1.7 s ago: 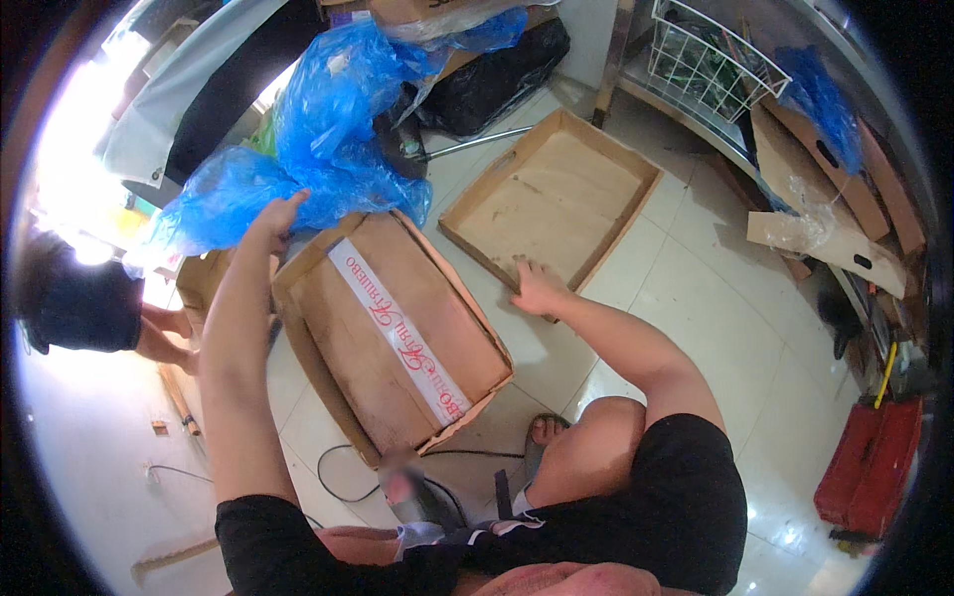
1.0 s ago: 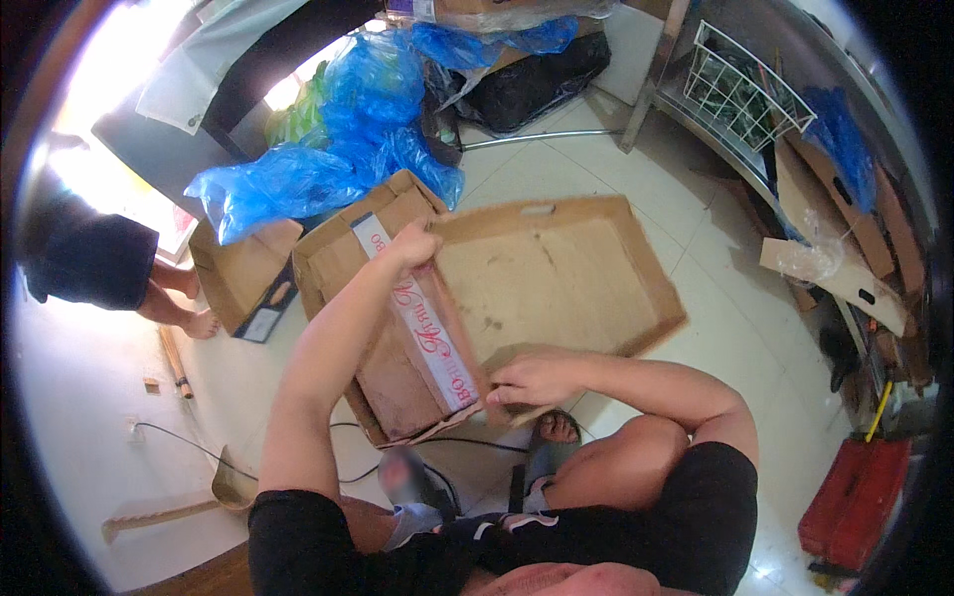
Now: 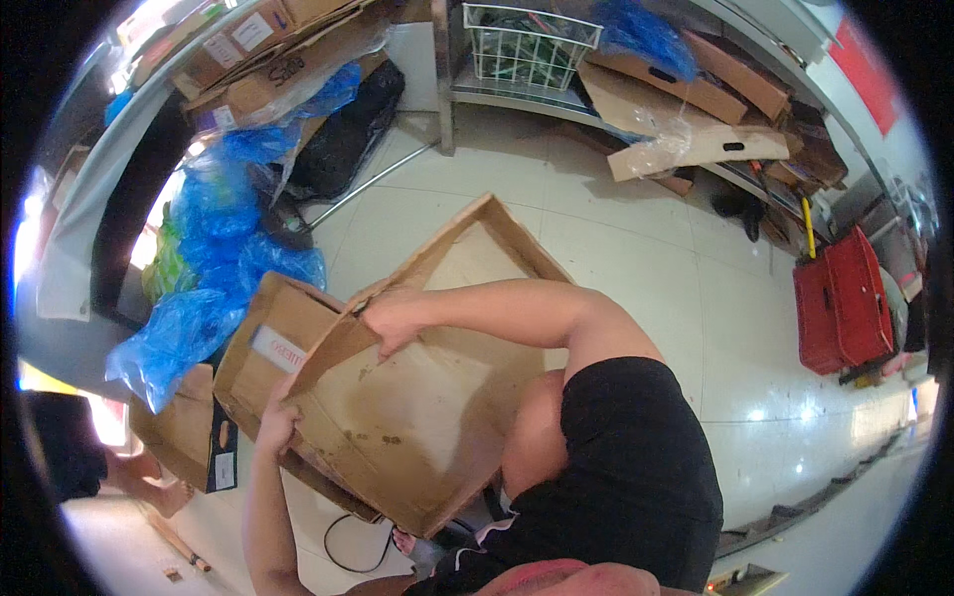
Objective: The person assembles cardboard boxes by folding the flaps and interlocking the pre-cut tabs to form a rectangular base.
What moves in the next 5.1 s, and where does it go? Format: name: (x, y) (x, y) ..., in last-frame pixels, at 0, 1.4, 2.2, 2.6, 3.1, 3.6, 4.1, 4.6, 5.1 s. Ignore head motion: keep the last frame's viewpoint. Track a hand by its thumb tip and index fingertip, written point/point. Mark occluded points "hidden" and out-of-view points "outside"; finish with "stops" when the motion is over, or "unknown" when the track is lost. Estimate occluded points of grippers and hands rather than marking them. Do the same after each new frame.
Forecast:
shallow plain brown cardboard tray: (432, 380) (441, 416) (425, 417) (421, 402) (426, 389) (404, 383) (406, 394) (400, 396) (373, 408)
left hand: (298, 417)/(295, 377) (448, 409)/(434, 372) (421, 395)/(408, 363) (407, 392)/(390, 362) (384, 385)/(365, 361) (465, 468)/(457, 471) (490, 475)/(486, 469) (462, 453)/(453, 440) (354, 433)/(359, 442)
right hand: (389, 351)/(396, 334) (385, 365)/(409, 365) (357, 349)/(375, 347) (354, 315)/(334, 291) (529, 471)/(513, 459) (499, 473)/(481, 469) (497, 480)/(492, 468) (490, 457)/(471, 450) (429, 431)/(418, 412)

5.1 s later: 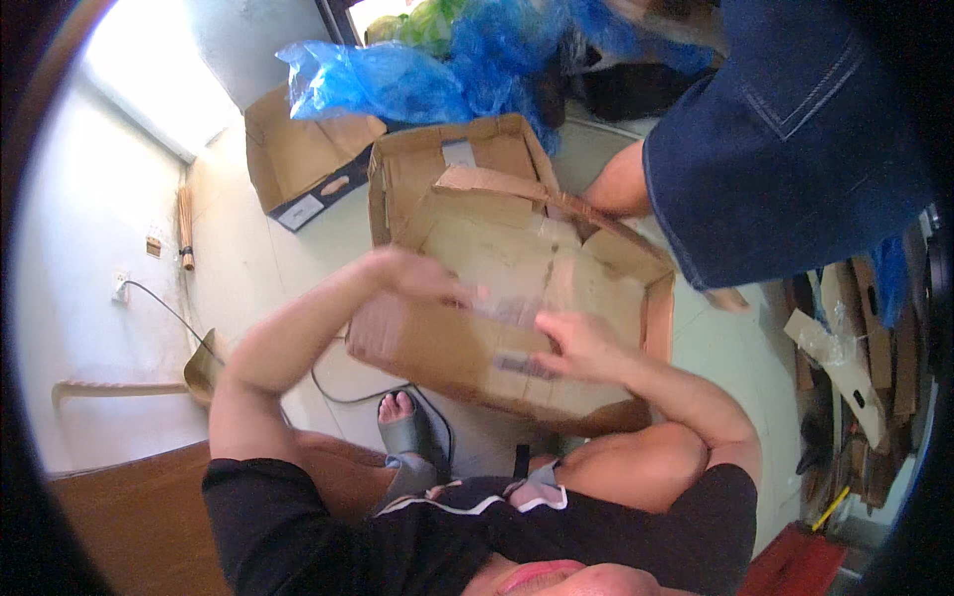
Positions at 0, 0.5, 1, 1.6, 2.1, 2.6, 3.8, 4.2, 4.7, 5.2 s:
shallow plain brown cardboard tray: (519, 295) (480, 264) (487, 263) (472, 272) (475, 263) (475, 273) (472, 276) (475, 282) (478, 293) (479, 281)
left hand: (491, 299)/(466, 305) (309, 263)/(306, 203) (365, 279)/(349, 226) (355, 255)/(354, 232) (359, 262)/(376, 221) (393, 240)/(372, 194) (406, 236)/(403, 205) (395, 224)/(391, 194) (388, 219)/(383, 193) (384, 223)/(375, 196)
right hand: (542, 356)/(549, 335) (451, 386)/(450, 369) (425, 313)/(424, 297) (478, 154)/(485, 131) (419, 151)/(423, 161) (390, 200)/(393, 205) (560, 200)/(570, 158) (623, 308)/(652, 277) (616, 311)/(617, 294) (612, 298)/(615, 277)

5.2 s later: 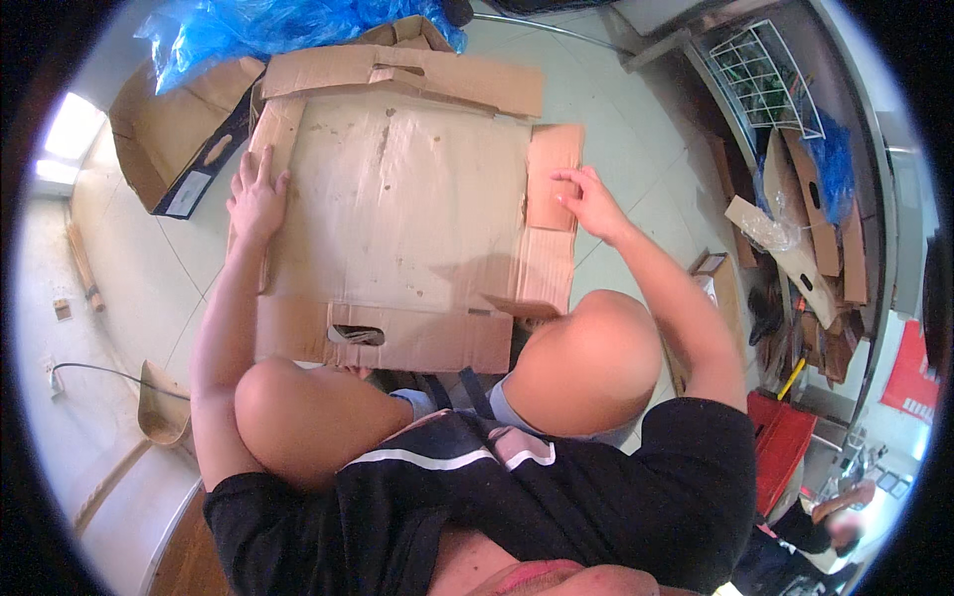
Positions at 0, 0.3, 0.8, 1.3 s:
shallow plain brown cardboard tray: (405, 209) (402, 202) (392, 206) (385, 199)
right hand: (556, 200)/(554, 176) (527, 227)/(558, 174) (526, 218)/(559, 165) (472, 190)/(480, 158)

